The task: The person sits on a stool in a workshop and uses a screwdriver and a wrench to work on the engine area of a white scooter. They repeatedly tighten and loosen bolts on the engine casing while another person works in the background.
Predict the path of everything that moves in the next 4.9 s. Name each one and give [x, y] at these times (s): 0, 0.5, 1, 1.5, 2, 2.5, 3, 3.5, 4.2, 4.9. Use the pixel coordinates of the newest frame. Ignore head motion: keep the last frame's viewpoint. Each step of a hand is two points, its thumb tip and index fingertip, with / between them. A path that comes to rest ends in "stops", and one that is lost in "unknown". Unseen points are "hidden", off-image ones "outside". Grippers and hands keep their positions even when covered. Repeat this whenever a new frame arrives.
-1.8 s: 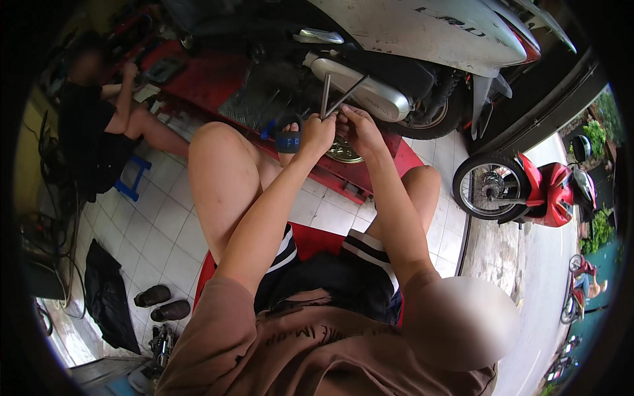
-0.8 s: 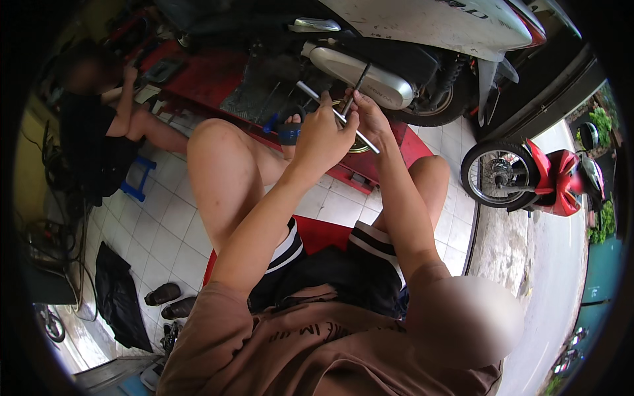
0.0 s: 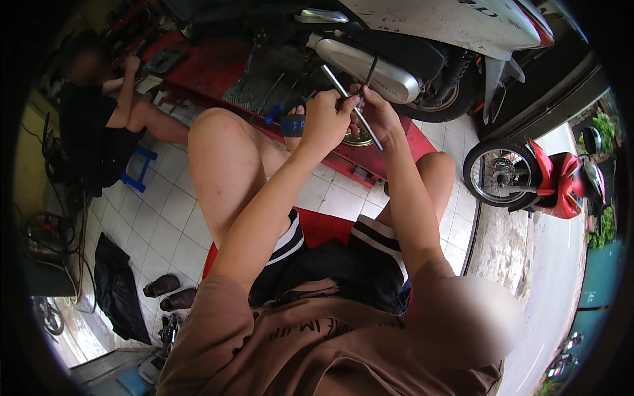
left hand: [357, 98]/[357, 103] [356, 138]/[349, 103] [374, 151]/[363, 145] [359, 128]/[346, 120] [355, 127]/[344, 117] [372, 133]/[352, 118] [369, 144]/[353, 144] [352, 118]/[343, 110] [360, 128]/[342, 107] [372, 138]/[360, 108]
right hand: [366, 86]/[356, 93] [367, 85]/[354, 89] [367, 82]/[355, 85] [368, 80]/[357, 83] [365, 79]/[355, 81] [364, 79]/[354, 82] [362, 79]/[353, 81] [370, 76]/[362, 79] [366, 81]/[353, 86] [369, 78]/[358, 81]

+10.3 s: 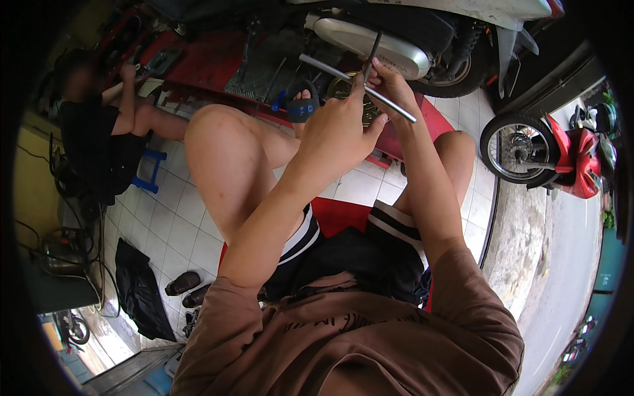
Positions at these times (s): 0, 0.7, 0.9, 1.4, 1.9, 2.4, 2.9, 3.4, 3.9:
metal T-handle socket wrench: [367, 73] [366, 75] [368, 76] [366, 75] [369, 71] [372, 71] [382, 62] [385, 98] [423, 91]
left hand: [384, 121]/[363, 90] [379, 116]/[354, 82] [389, 129]/[371, 95] [375, 114]/[351, 91] [388, 124]/[369, 86] [389, 126]/[373, 97] [379, 84]/[382, 77] [342, 64]/[344, 72] [362, 32]/[351, 25]
right hand: [375, 57]/[367, 62] [373, 58]/[364, 62] [376, 58]/[367, 62] [375, 56]/[365, 61] [376, 57]/[366, 59] [379, 55]/[371, 57] [383, 55]/[376, 61] [388, 84]/[385, 91] [440, 83]/[438, 88]

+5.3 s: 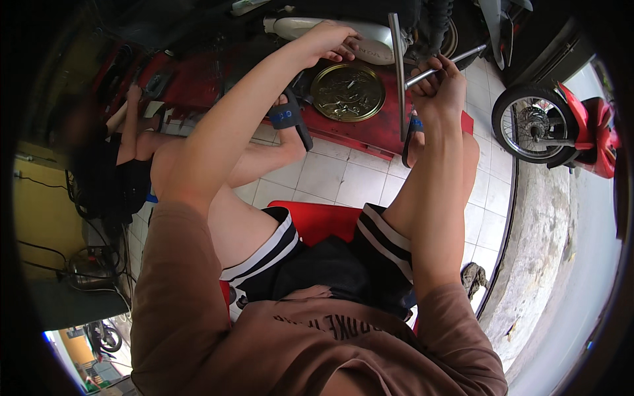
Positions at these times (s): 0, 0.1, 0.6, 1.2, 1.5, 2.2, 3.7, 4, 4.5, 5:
metal T-handle socket wrench: [423, 75] [416, 79] [351, 98] [327, 59] [317, 56] [271, 62] [262, 60] [263, 61] [261, 47] [274, 53]
left hand: [357, 36]/[362, 39] [363, 74]/[369, 58] [375, 159]/[360, 163] [337, 112]/[331, 103] [319, 95]/[318, 91] [263, 53]/[276, 59] [265, 104]/[257, 88] [264, 95]/[243, 74] [274, 97]/[266, 65] [273, 96]/[263, 71]
right hand: [441, 55]/[439, 67] [430, 52]/[430, 69] [342, 77]/[352, 96] [325, 38]/[332, 52] [312, 37]/[320, 50] [292, 53]/[282, 64] [269, 51]/[262, 55] [271, 52]/[265, 54] [273, 48]/[267, 51] [280, 40]/[272, 44]

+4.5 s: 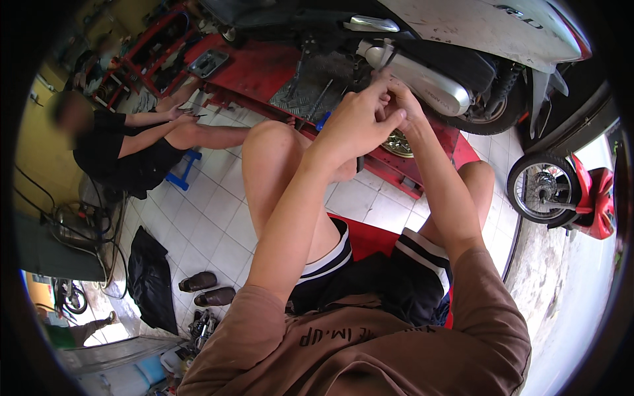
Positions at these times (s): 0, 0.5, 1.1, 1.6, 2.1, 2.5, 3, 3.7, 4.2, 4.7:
metal T-handle socket wrench: [381, 71] [378, 78] [380, 85] [379, 78] [379, 82] [384, 79] [393, 76] [361, 100] [358, 101] [356, 98]
left hand: [397, 121]/[389, 90] [392, 119]/[380, 93] [383, 118]/[365, 107] [383, 112]/[375, 100] [393, 97]/[386, 111] [399, 110]/[392, 112] [435, 82]/[421, 89] [295, 156]/[290, 162] [297, 185]/[291, 187] [288, 159]/[282, 152]
right hand: [383, 75]/[374, 74] [387, 69]/[377, 70] [391, 75]/[382, 73] [386, 73]/[377, 74] [380, 79]/[368, 81] [390, 72]/[380, 77] [397, 70]/[388, 76] [369, 83]/[362, 89] [363, 88]/[357, 94] [360, 86]/[353, 90]

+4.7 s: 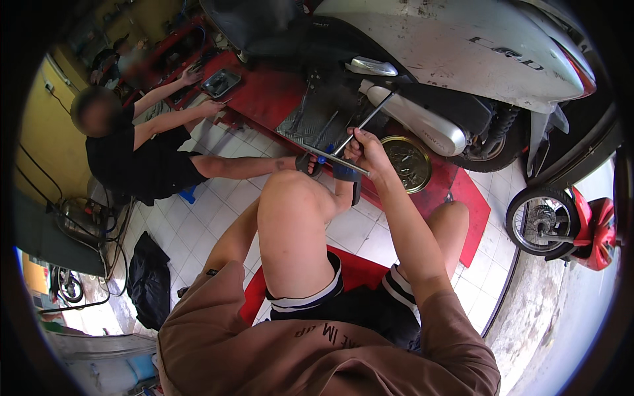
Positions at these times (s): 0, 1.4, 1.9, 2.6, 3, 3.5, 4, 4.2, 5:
metal T-handle socket wrench: [349, 140] [359, 137] [359, 135] [364, 130] [373, 131] [375, 130] [377, 129] [385, 128] [391, 128]
left hand: [285, 189]/[280, 181] [364, 167]/[347, 139] [358, 148]/[353, 158] [368, 154]/[357, 131] [383, 172]/[378, 140] [368, 168]/[366, 148] [377, 162]/[372, 157] [377, 168]/[375, 160] [377, 174]/[376, 169]
right hand: [354, 128]/[347, 131] [372, 115]/[368, 117] [368, 121]/[360, 122] [374, 116]/[364, 118] [386, 111]/[374, 115] [386, 115]/[374, 120] [386, 117]/[378, 121] [395, 102]/[389, 106] [395, 87]/[396, 89]

